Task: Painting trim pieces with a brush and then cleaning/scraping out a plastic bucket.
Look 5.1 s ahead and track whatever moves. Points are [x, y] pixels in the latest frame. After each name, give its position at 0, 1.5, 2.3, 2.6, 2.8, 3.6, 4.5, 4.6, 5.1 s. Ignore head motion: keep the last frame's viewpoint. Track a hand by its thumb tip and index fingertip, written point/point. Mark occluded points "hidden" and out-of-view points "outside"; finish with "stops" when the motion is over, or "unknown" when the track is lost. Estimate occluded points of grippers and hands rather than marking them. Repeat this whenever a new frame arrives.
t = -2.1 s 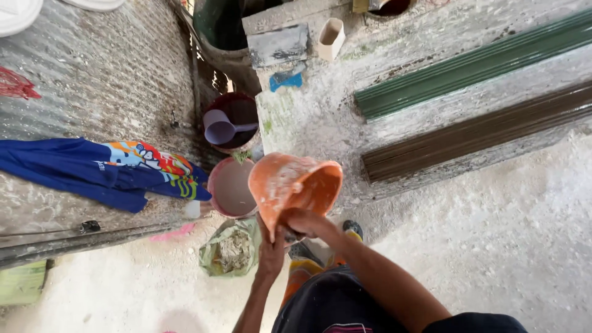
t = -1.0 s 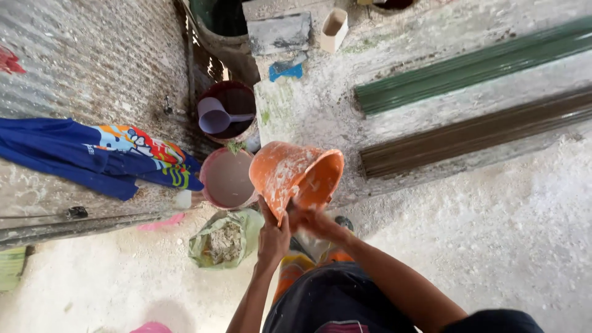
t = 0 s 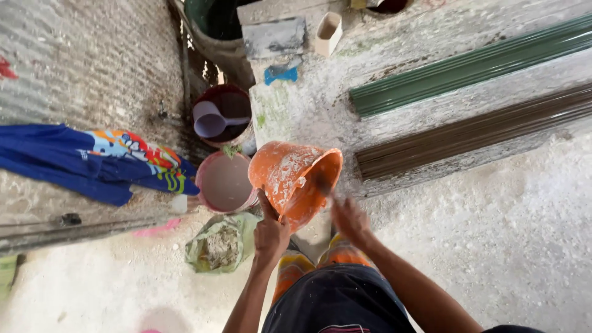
orange plastic bucket: [294, 180] [283, 194] [288, 191] [290, 190] [291, 189] [285, 183] [294, 176] [294, 173] [293, 179]
metal putty knife: [328, 191] [298, 231] [322, 217] [304, 227] [305, 222] [305, 193] [304, 213] [297, 212] [310, 179]
left hand: [284, 217]/[258, 190] [284, 228]/[272, 222] [285, 224]/[263, 219] [286, 222]/[267, 214] [287, 216]/[264, 214] [288, 219]/[253, 204] [290, 212]/[269, 173] [289, 212]/[268, 171] [278, 205]/[267, 169]
right hand: [329, 210]/[328, 195] [319, 238]/[316, 237] [334, 231]/[332, 214] [319, 231]/[317, 223] [315, 227]/[310, 213] [310, 206]/[304, 194] [316, 220]/[315, 211] [308, 219]/[303, 206] [306, 179]/[302, 187]

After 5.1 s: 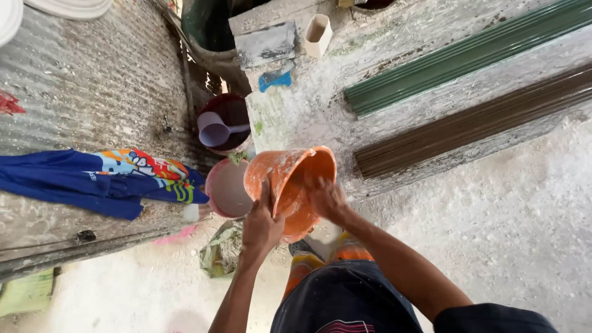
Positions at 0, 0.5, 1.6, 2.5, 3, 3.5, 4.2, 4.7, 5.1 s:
orange plastic bucket: [291, 188] [283, 191] [303, 192] [312, 183] [313, 190] [309, 196] [306, 196] [311, 193] [310, 190]
metal putty knife: [312, 185] [287, 203] [347, 205] [304, 177] [322, 176] [314, 188] [325, 205] [328, 183] [320, 182]
left hand: [278, 214]/[265, 179] [256, 218]/[247, 197] [271, 216]/[264, 202] [282, 211]/[276, 196] [281, 213]/[277, 198] [277, 219]/[272, 207] [269, 215]/[260, 208] [274, 217]/[269, 211] [293, 225]/[272, 211]
right hand: [307, 185]/[304, 193] [282, 199]/[290, 211] [338, 204]/[349, 204] [320, 188]/[328, 189] [330, 190]/[338, 189] [324, 197]/[331, 197] [333, 207]/[338, 209] [330, 193]/[337, 192] [331, 196]/[328, 187]

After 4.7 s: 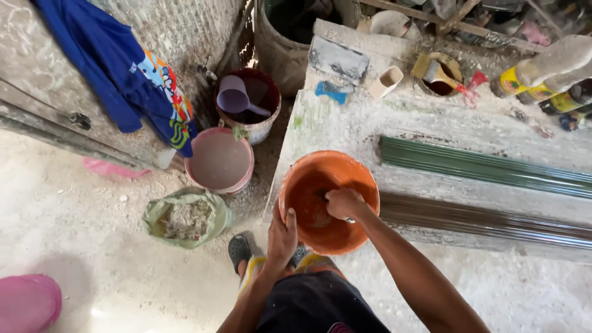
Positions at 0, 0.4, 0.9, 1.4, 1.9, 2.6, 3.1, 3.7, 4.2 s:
orange plastic bucket: [329, 202] [329, 199] [290, 192] [300, 186] [295, 190] [288, 199] [281, 207] [282, 207] [312, 207]
metal putty knife: [333, 201] [330, 196] [321, 207] [322, 195] [310, 202] [309, 217] [269, 239] [271, 246] [264, 187]
left hand: [289, 206]/[276, 197] [301, 222]/[281, 200] [310, 180]/[319, 163] [322, 169]/[326, 158] [315, 175]/[321, 161] [294, 189]/[305, 171] [279, 200]/[283, 180] [264, 206]/[272, 185] [267, 196]/[270, 182]
right hand: [332, 210]/[335, 213] [335, 214]/[333, 205] [321, 212]/[322, 203] [315, 202]/[314, 203] [303, 209]/[304, 198] [298, 220]/[293, 218] [279, 242]/[285, 240] [284, 248]/[284, 244] [277, 199]/[285, 185]

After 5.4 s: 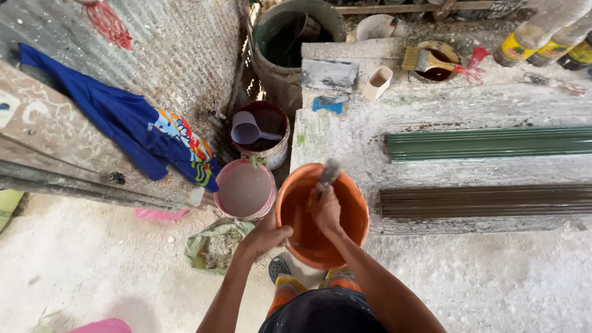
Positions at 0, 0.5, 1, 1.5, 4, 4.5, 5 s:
orange plastic bucket: [322, 216] [312, 222] [282, 202] [161, 245] hidden [333, 158] [335, 168]
metal putty knife: [325, 180] [278, 225] [329, 199] [262, 201] [416, 101] stops
paintbrush with red-tipped handle: [432, 62] [432, 62] [432, 62] [432, 62] [459, 27] [480, 39] [386, 178]
left hand: [296, 233]/[288, 198] [277, 239]/[278, 219] [278, 247]/[280, 242] [173, 290]/[125, 286] unknown
right hand: [314, 193]/[317, 193] [299, 230]/[295, 228] [331, 209]/[325, 211] [265, 235]/[275, 207] [448, 32]/[455, 37] [485, 45]/[486, 47] [389, 174]/[386, 170]

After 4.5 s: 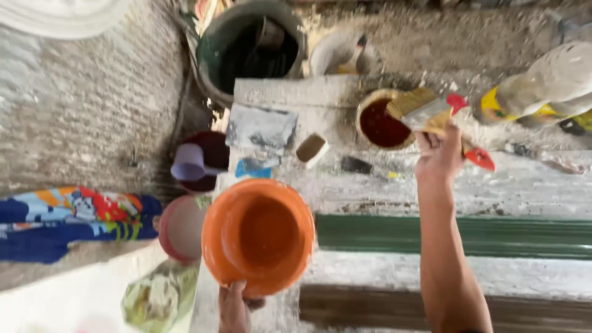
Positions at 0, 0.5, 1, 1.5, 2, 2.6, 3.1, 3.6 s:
orange plastic bucket: [258, 238] [248, 264] outside [242, 317] [227, 320] [223, 323] [220, 306] [224, 307]
paintbrush with red-tipped handle: [437, 123] [290, 302] outside [248, 297] [253, 298] [242, 309] [250, 332] outside
left hand: [243, 275]/[240, 266] [207, 279]/[206, 265] [205, 326]/[218, 298] [207, 303]/[228, 281] [194, 301]/[216, 277] outside/[193, 320] outside/[175, 320] outside/[175, 317]
right hand: [449, 123]/[450, 125] [295, 299]/[296, 286] [234, 328]/[224, 310] [239, 285]/[246, 283] [246, 279]/[252, 278] [240, 303]/[242, 296] [235, 328]/[235, 322] outside

